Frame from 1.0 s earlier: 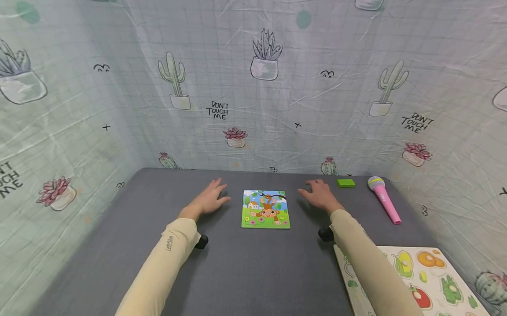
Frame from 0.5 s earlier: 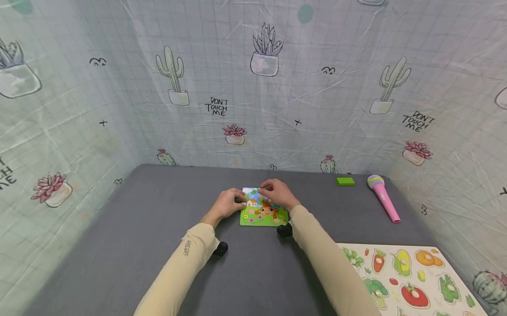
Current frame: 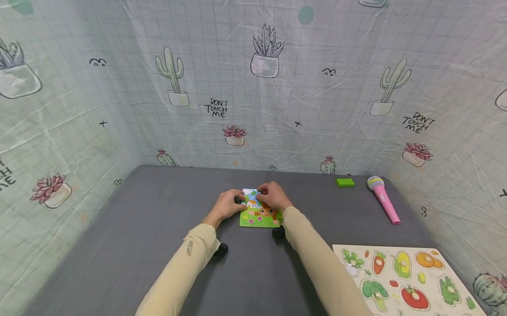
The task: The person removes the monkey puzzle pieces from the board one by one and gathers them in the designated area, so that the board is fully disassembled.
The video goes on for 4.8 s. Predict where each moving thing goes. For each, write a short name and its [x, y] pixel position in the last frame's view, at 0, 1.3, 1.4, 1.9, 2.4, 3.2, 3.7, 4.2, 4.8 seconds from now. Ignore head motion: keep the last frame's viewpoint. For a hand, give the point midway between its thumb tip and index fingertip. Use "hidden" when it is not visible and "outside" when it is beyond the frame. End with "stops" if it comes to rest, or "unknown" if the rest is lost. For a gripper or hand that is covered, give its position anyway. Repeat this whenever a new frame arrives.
sky and tree corner puzzle piece: [251, 195] [264, 187] [270, 187] [294, 186] stops
right hand: [255, 194] [266, 186] [271, 185] [297, 185] [297, 187] [294, 192] [293, 190] [267, 191] [256, 197]

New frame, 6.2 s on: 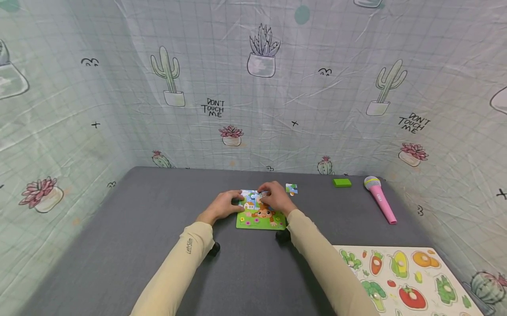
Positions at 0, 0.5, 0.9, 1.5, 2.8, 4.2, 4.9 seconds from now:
branch and monkey legs puzzle piece: [261, 195] [258, 196] [261, 196] [267, 192] [309, 190] stops
right hand: [257, 197] [258, 198] [257, 200] [267, 191] [308, 190] [308, 191] [292, 187]

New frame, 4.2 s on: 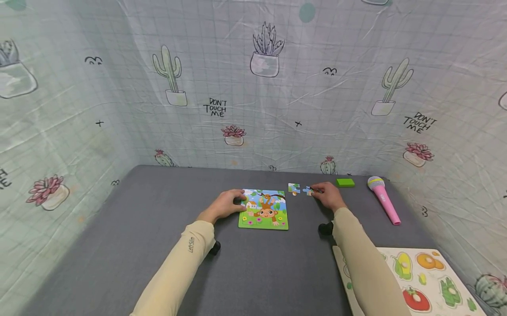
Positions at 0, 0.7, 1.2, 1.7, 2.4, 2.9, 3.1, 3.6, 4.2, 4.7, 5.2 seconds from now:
right hand: [311, 191] [295, 187] [276, 196] [273, 200] [268, 203] [268, 206] [267, 206] [268, 206] [269, 203] stops

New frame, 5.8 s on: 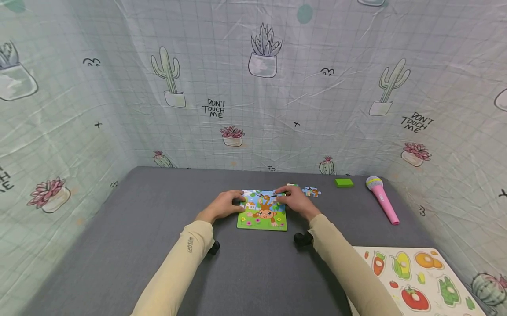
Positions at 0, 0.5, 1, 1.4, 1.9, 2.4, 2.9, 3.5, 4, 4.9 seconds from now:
branch and leaves corner puzzle piece: [280, 194] [313, 186] [331, 189] [332, 193] stops
right hand: [275, 197] [311, 187] [332, 189] [334, 193] [332, 195] [327, 193] [276, 197] [250, 206] stops

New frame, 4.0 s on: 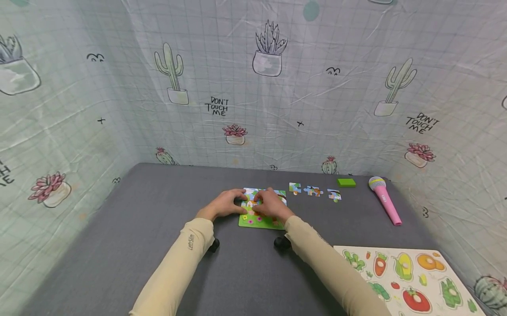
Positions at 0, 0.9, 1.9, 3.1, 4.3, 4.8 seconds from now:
little house puzzle piece: [251, 205] [252, 204] [284, 198] [297, 200] stops
right hand: [252, 206] [251, 206] [285, 195] [298, 203] [265, 206] [261, 207]

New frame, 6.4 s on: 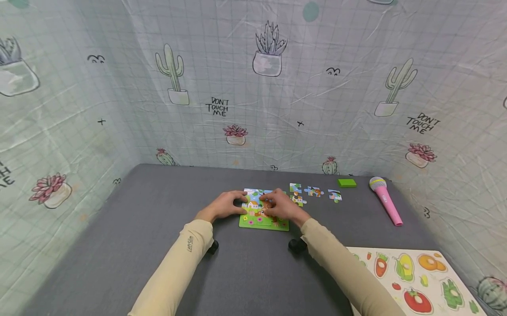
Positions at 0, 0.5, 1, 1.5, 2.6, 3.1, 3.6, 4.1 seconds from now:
monkey face puzzle piece: [266, 206] [266, 208] [266, 207] [268, 204] [314, 198] [314, 201] stops
right hand: [260, 206] [263, 207] [262, 207] [261, 205] [312, 195] [313, 201] [312, 205] [313, 206]

